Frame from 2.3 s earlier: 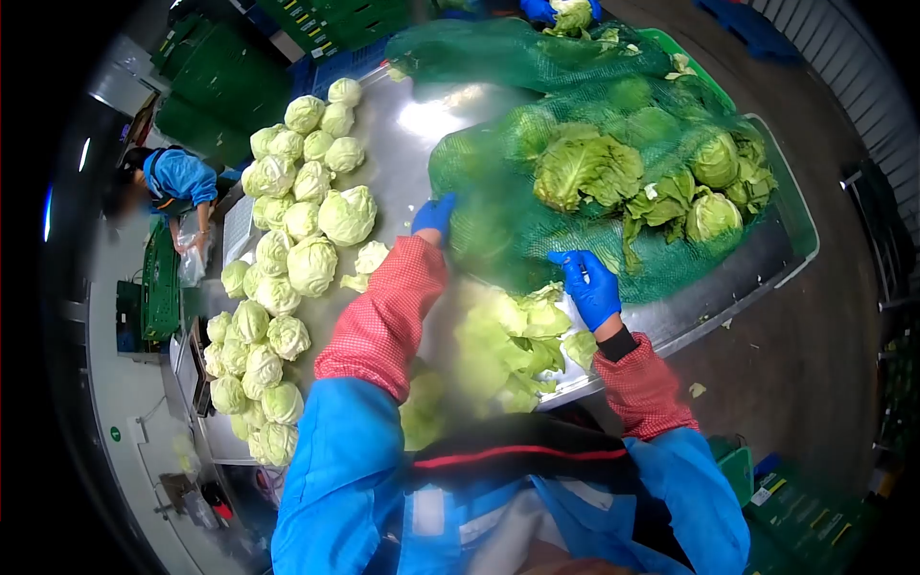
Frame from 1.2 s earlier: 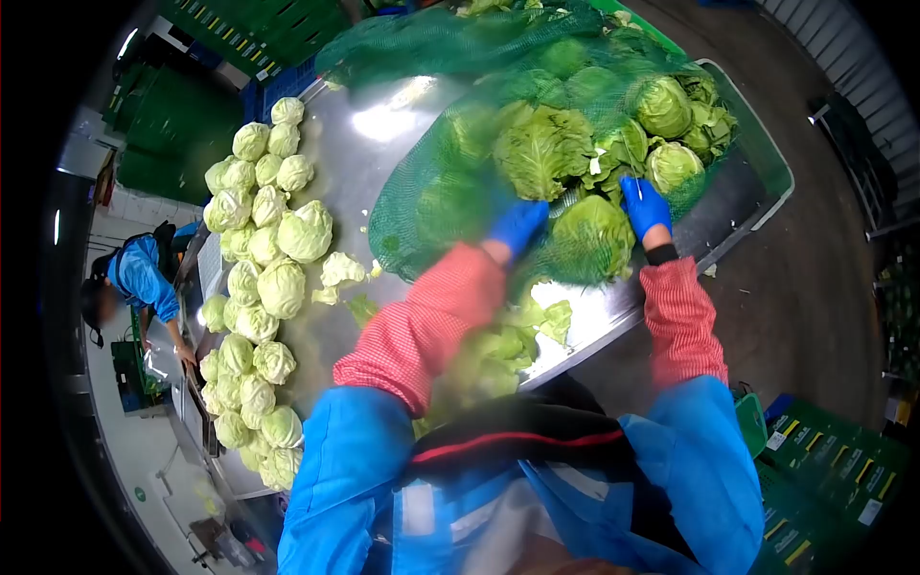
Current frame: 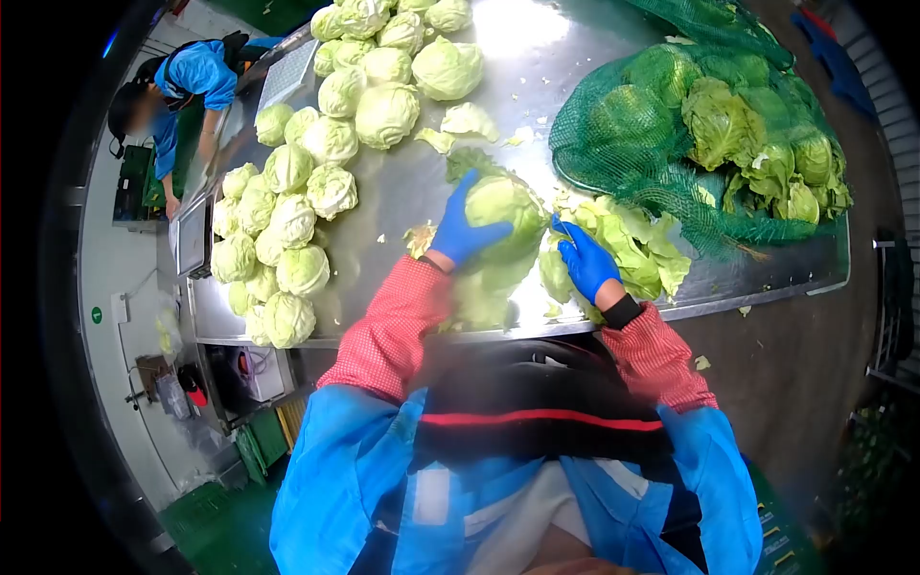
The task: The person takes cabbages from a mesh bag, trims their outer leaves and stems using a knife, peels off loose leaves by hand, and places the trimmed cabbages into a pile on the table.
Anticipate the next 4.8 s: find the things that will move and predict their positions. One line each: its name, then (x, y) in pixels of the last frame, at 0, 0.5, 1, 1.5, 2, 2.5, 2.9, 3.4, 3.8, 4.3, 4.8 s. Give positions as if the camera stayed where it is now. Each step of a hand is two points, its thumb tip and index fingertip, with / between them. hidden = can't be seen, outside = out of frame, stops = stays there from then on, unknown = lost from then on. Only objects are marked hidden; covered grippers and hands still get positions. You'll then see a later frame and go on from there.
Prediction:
large cabbage: (503, 218) (531, 204) (486, 241) (502, 241) (503, 249) (499, 247) (492, 250) (509, 242) (507, 247) (535, 225) (527, 235)
curved knife: (555, 226) (565, 208) (574, 192) (582, 178) (578, 190) (574, 202) hidden hidden hidden (562, 225) hidden
left hand: (507, 227)/(477, 175) (548, 228)/(509, 169) (475, 243)/(448, 207) (497, 253)/(474, 206) (512, 247)/(507, 200) (488, 243)/(464, 214) (493, 261)/(473, 194) (523, 242)/(493, 198) (517, 254)/(492, 199) (537, 223)/(507, 180) (528, 243)/(506, 186)
right hand: (562, 246)/(562, 227) (570, 227)/(572, 227) (517, 236)/(529, 227) (572, 196)/(591, 194) (529, 249)/(556, 212) (573, 220)/(586, 212) (518, 238)/(538, 208) (543, 243)/(559, 211) (560, 228)/(570, 210) (583, 256)/(588, 255) (553, 208)/(569, 181)

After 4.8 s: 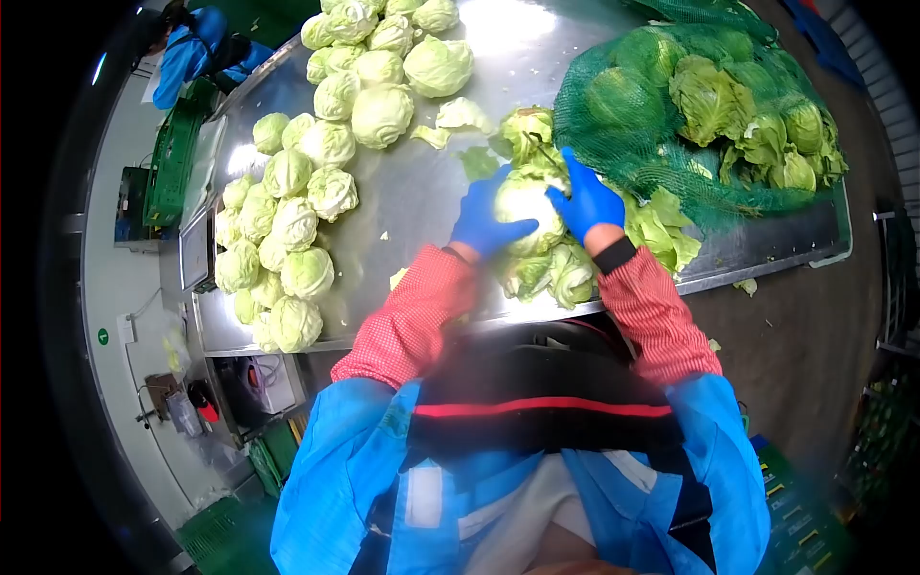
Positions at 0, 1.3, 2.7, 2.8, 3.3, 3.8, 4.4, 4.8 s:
large cabbage: (528, 214) (507, 233) (500, 219) (502, 211) (502, 206) (486, 211) (526, 195) (521, 200)
left hand: (530, 226)/(504, 172) (506, 234)/(479, 189) (482, 209)/(475, 192) (498, 211)/(479, 189) (494, 204)/(477, 179) (479, 251)/(456, 241) (533, 205)/(498, 158) (534, 216)/(492, 166)
right hand: (552, 190)/(565, 163) (533, 231)/(548, 208) (547, 190)/(568, 170) (526, 213)/(553, 181) (547, 216)/(555, 203) (508, 213)/(498, 167) (570, 223)/(572, 221) (561, 188)/(575, 183)

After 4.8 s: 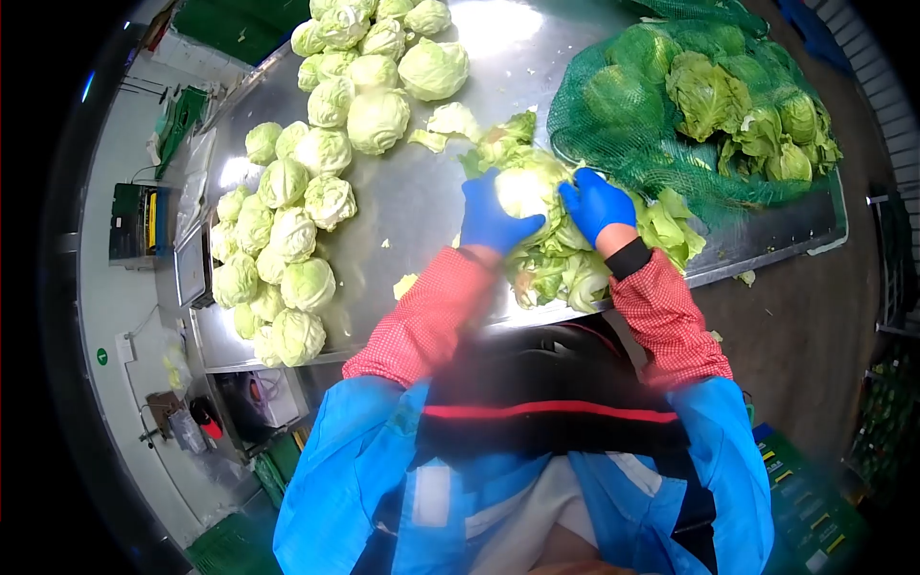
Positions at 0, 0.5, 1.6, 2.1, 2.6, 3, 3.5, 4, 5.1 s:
large cabbage: (526, 201) (508, 217) (466, 206) (485, 219) (462, 215) (499, 216) (522, 212) (525, 217) (481, 206)
curved knife: hidden hidden hidden (517, 181) (551, 180) (532, 179) (534, 210) hidden (571, 182)
left hand: (540, 217)/(495, 168) (524, 244)/(480, 189) (476, 203)/(441, 185) (499, 242)/(457, 193) (442, 226)/(446, 197) (486, 241)/(465, 191) (547, 239)/(495, 182) (545, 241)/(501, 185) (455, 207)/(460, 186)
right hand: (565, 188)/(579, 182) (520, 198)/(544, 187) (479, 226)/(501, 178) (504, 204)/(529, 195) (552, 216)/(563, 196) (531, 217)/(529, 199) (565, 238)/(568, 235) (556, 206)/(576, 206) (559, 219)/(577, 188)

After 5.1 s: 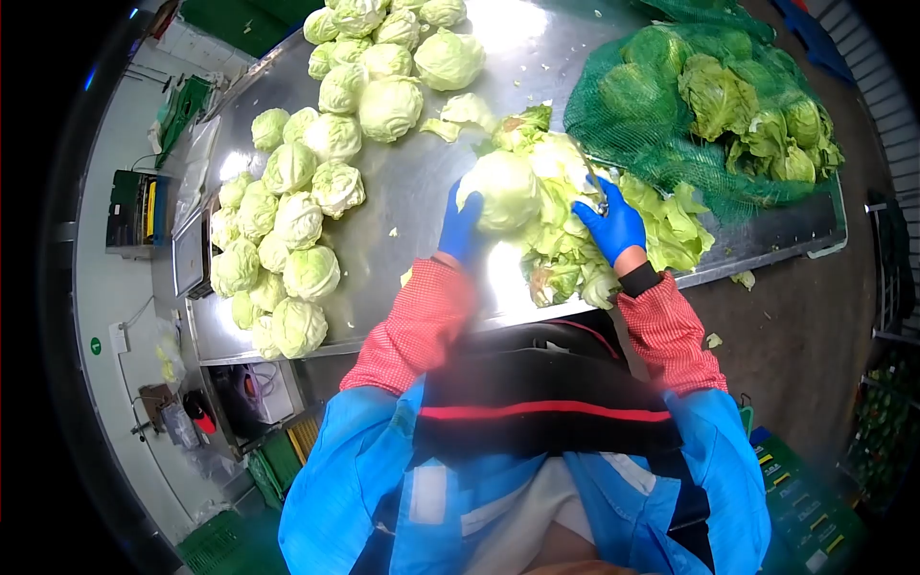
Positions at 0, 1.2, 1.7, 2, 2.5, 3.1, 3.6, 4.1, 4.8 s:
large cabbage: (499, 193) (522, 211) (528, 204) (527, 210) (531, 189) (523, 197) (512, 206) (500, 197) (520, 206)
curved knife: (589, 172) (596, 158) (567, 151) (553, 184) (543, 184) hidden hidden (592, 168) (579, 162)
left hand: (475, 192)/(477, 173) (457, 196)/(518, 183) (493, 180)/(501, 151) (537, 219)/(509, 168) (548, 197)/(504, 152) (535, 216)/(496, 157) (521, 236)/(485, 171) (474, 193)/(481, 169) (483, 181)/(520, 174)
right hand: (577, 209)/(594, 179) (592, 227)/(591, 213) (570, 198)/(554, 169) (560, 214)/(561, 195) (571, 207)/(575, 203) (540, 180)/(565, 167) (516, 210)/(549, 162) (589, 186)/(598, 180) (569, 211)/(564, 204)

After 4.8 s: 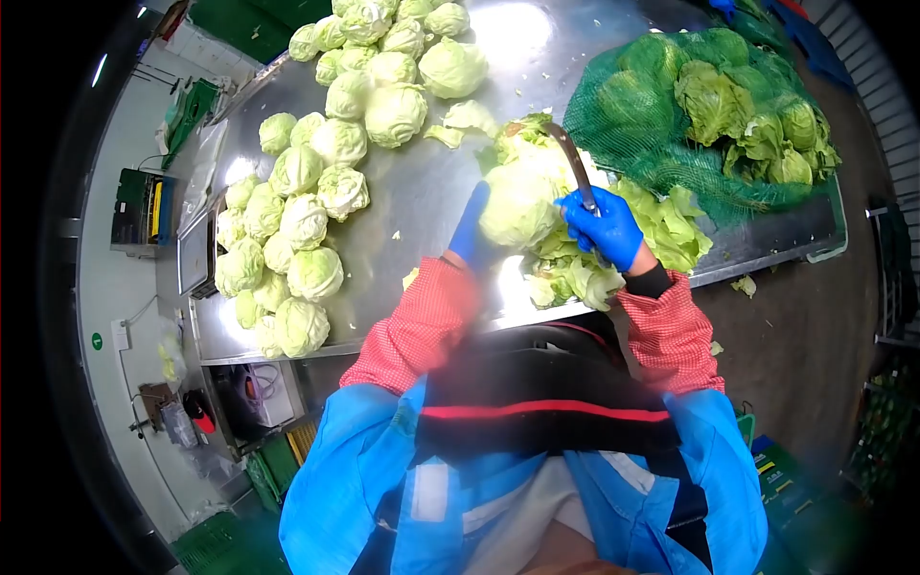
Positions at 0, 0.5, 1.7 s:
large cabbage: (519, 207) (522, 211) (549, 172)
curved knife: (575, 164) (574, 159) (590, 147)
right hand: (566, 211)/(561, 206) (562, 209)/(562, 189) (591, 180)/(580, 174)

